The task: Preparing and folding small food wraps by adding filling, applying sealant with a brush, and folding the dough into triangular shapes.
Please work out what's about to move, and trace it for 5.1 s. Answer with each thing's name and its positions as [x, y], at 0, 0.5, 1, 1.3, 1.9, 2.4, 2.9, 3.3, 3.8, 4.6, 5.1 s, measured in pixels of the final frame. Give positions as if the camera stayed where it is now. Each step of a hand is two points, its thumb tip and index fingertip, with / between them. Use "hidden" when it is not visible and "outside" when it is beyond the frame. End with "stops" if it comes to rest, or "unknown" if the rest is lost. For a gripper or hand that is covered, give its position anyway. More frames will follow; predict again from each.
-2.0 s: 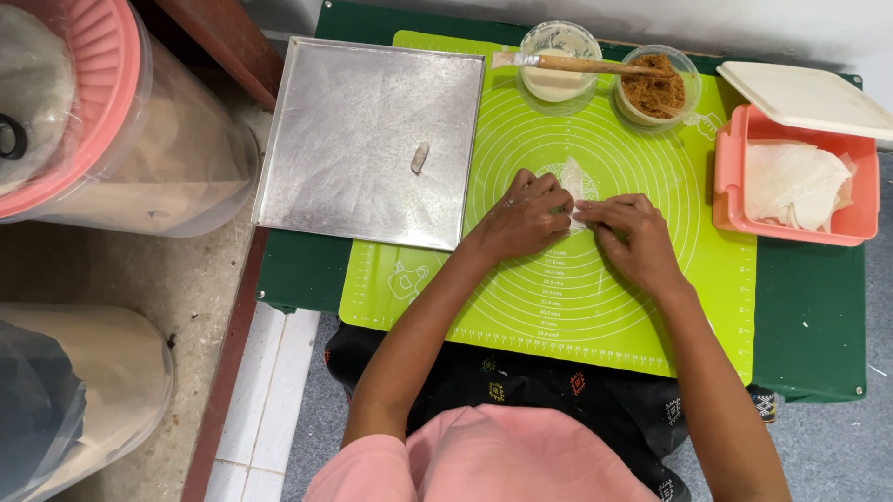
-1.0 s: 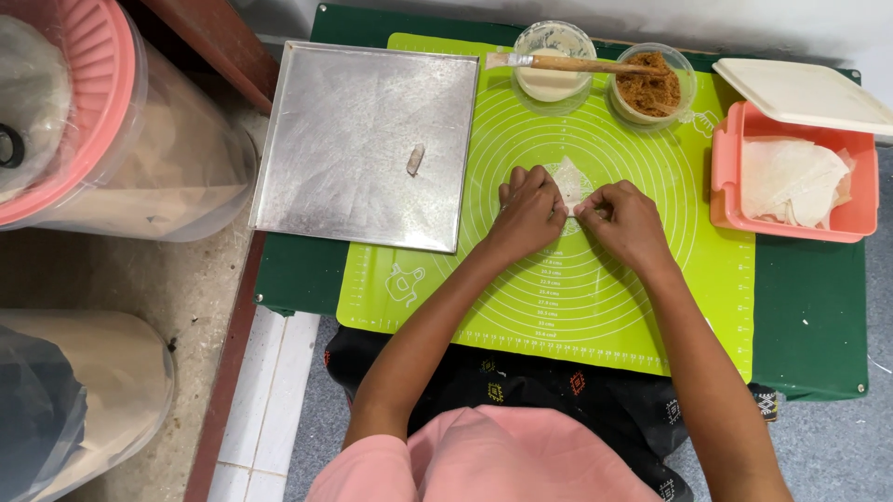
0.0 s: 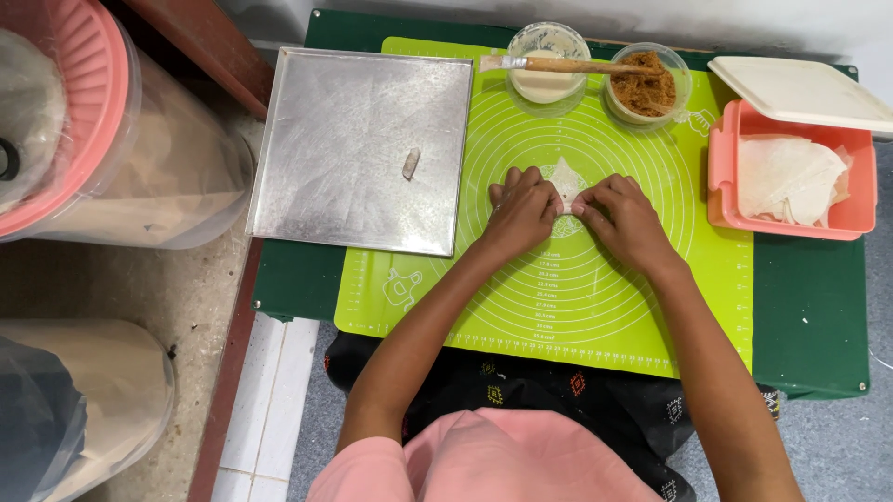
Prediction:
left hand: [555, 211]/[552, 214] [558, 208]/[559, 209] [556, 207]/[554, 208] [556, 206]/[553, 206] [553, 205]/[551, 205] [555, 209]/[550, 202] [554, 208]/[551, 206] [552, 203]/[555, 193] stops
right hand: [577, 211]/[580, 205] [581, 209]/[582, 210] [572, 207]/[574, 201] [569, 208]/[574, 200] [573, 214]/[575, 200] [573, 207]/[577, 200] [573, 203]/[576, 200] [573, 203]/[578, 196] [568, 209]/[572, 197] [569, 201]/[573, 194] [569, 199]/[569, 189]

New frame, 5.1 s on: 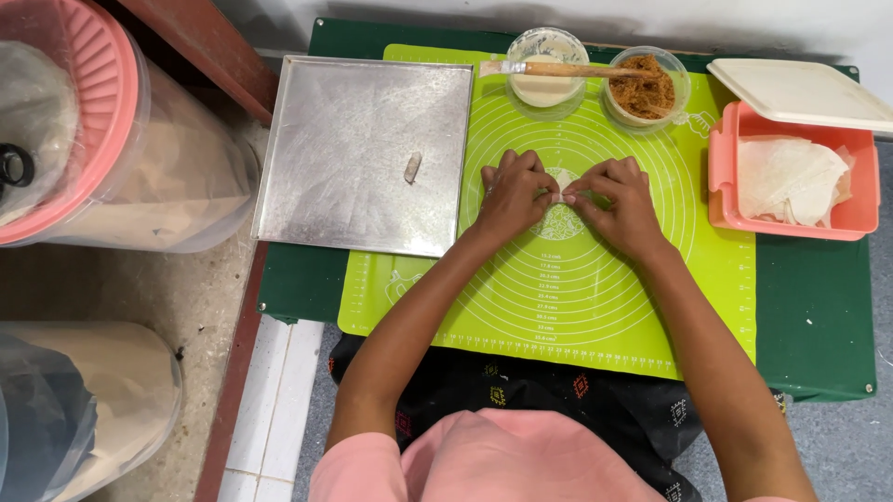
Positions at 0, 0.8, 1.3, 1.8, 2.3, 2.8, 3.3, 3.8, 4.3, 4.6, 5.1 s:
white pastry wrapper (small roll): [561, 197] [560, 188] [563, 187] [564, 180] [566, 172] [569, 165] [584, 159] [491, 160] [431, 169] stops
left hand: [553, 198]/[552, 198] [555, 190]/[554, 189] [558, 189]/[556, 186] [562, 180]/[553, 179] [556, 172]/[551, 175] [557, 168]/[557, 169] [574, 175]/[574, 165] [486, 182]/[477, 172] [426, 187]/[421, 182] [418, 187]/[421, 177] [649, 192]/[644, 185]
right hand: [568, 200]/[568, 191] [564, 191]/[569, 184] [564, 187]/[569, 181] [567, 181]/[570, 174] [572, 172]/[575, 163] [579, 163]/[580, 155] [579, 164]/[586, 162] [492, 170]/[491, 162] [445, 190]/[430, 179] [473, 191]/[458, 185] [662, 193]/[670, 187]

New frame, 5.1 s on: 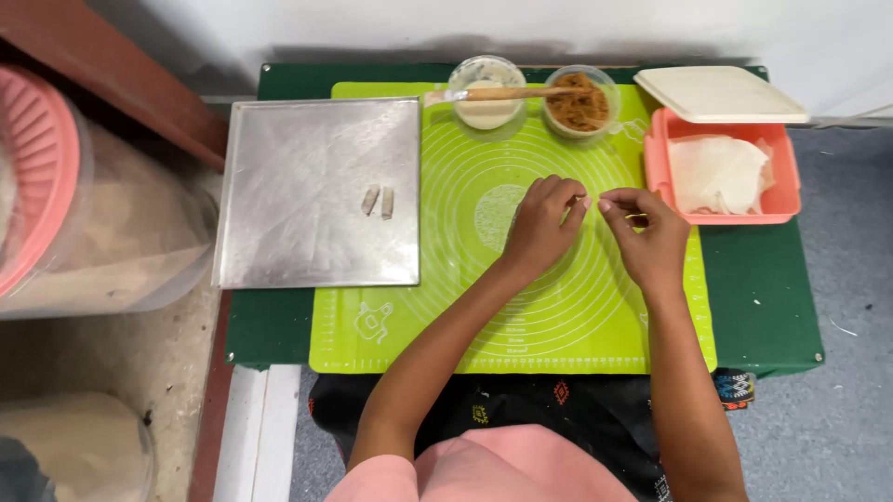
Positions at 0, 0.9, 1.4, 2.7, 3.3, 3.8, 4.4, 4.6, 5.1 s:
white triangular pastry wrapper: [719, 170] [724, 171] [709, 164] [513, 220] [525, 222] stops
left hand: [588, 205]/[583, 199] [687, 162]/[703, 144] [703, 141]/[695, 142] [493, 232]/[490, 231] [549, 148]/[550, 156] [558, 131]/[558, 138] stops
right hand: [600, 204]/[606, 198] [736, 155]/[737, 147] [716, 155]/[735, 126] [530, 225]/[528, 201] [605, 134]/[615, 139] [627, 128]/[624, 135] [614, 131]/[610, 140] stops

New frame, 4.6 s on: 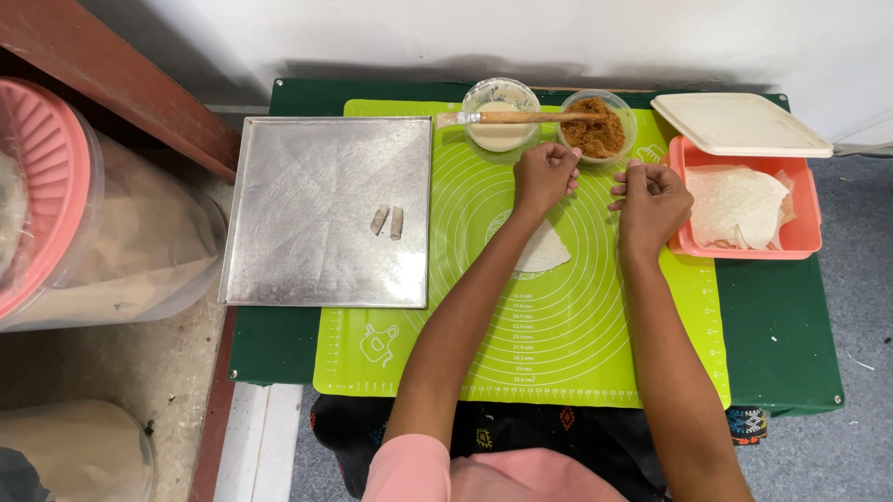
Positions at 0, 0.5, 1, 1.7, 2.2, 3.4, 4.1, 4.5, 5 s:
small clear plastic spoon: [614, 153] [616, 155] [617, 155] [571, 238] [564, 242] [571, 241] [582, 230] [636, 178] [624, 146]
dollop of brown filling: hidden hidden [597, 142] [548, 233] [541, 239] stops
left hand: [575, 153]/[576, 160] [575, 153]/[576, 160] [571, 154]/[575, 160] [514, 252]/[517, 233] [530, 254]/[529, 235] [518, 247]/[525, 245] [518, 245]/[522, 240] [538, 187]/[534, 196] [578, 152]/[575, 160]
right hand: [636, 160]/[631, 168] [635, 161]/[633, 171] [637, 163]/[637, 172] [596, 241]/[594, 243] [588, 244]/[590, 243] [596, 245]/[597, 244] [610, 241]/[607, 239] [666, 195]/[653, 201] [644, 156]/[639, 156]

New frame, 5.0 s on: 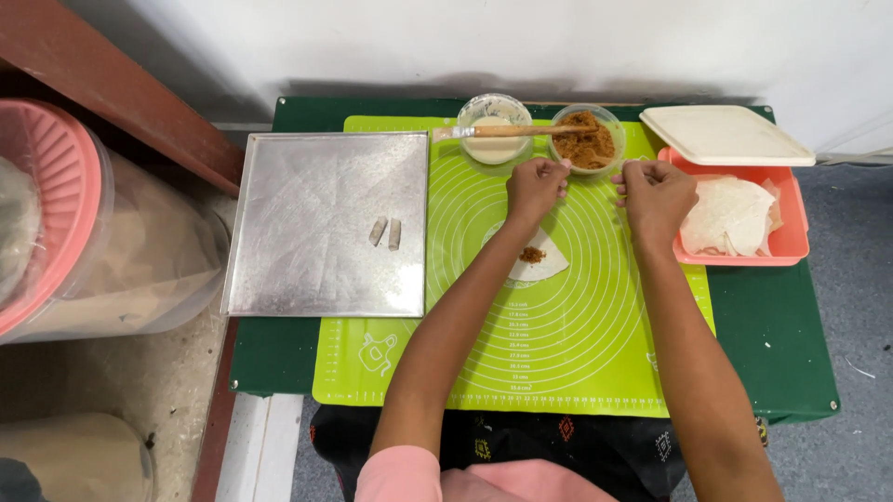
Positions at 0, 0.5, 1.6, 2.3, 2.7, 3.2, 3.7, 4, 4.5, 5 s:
wooden-handled brush: [512, 131] [512, 131] [520, 115] [535, 150] [581, 149] [604, 154] [617, 157] [636, 192] [623, 225] [627, 227]
left hand: [568, 167]/[566, 174] [563, 167]/[562, 172] [479, 162]/[480, 167] [484, 161]/[485, 169] [482, 161]/[483, 169] [481, 162]/[481, 167] [478, 162]/[482, 167] [493, 205]/[491, 206] [521, 246]/[511, 242] [520, 245]/[511, 239]
right hand: [629, 170]/[625, 170] [637, 151]/[635, 157] [578, 128]/[568, 121] [555, 153]/[560, 147] [629, 131]/[618, 145] [659, 139]/[644, 153] [679, 148]/[665, 162] [702, 183]/[688, 194] [674, 210]/[660, 224] [684, 218]/[669, 234]

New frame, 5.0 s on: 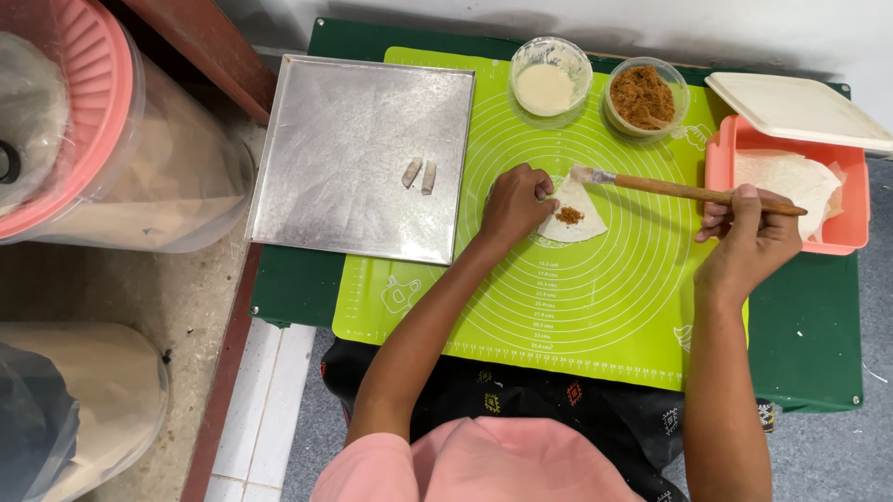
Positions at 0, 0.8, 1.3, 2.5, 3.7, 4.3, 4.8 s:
wooden-handled brush: [684, 191] [690, 189] [656, 109] [618, 66] [608, 70] stops
left hand: [557, 203]/[549, 196] [555, 204]/[547, 195] [538, 167]/[539, 171] [531, 104]/[530, 114] [533, 117]/[530, 121] [532, 212]/[552, 210] [549, 212]/[556, 204]
right hand: [750, 187]/[728, 202] [761, 187]/[744, 200] [728, 109]/[707, 120] [685, 49]/[666, 68] [678, 98]/[669, 100] [533, 239]/[549, 236] [581, 233]/[587, 230]

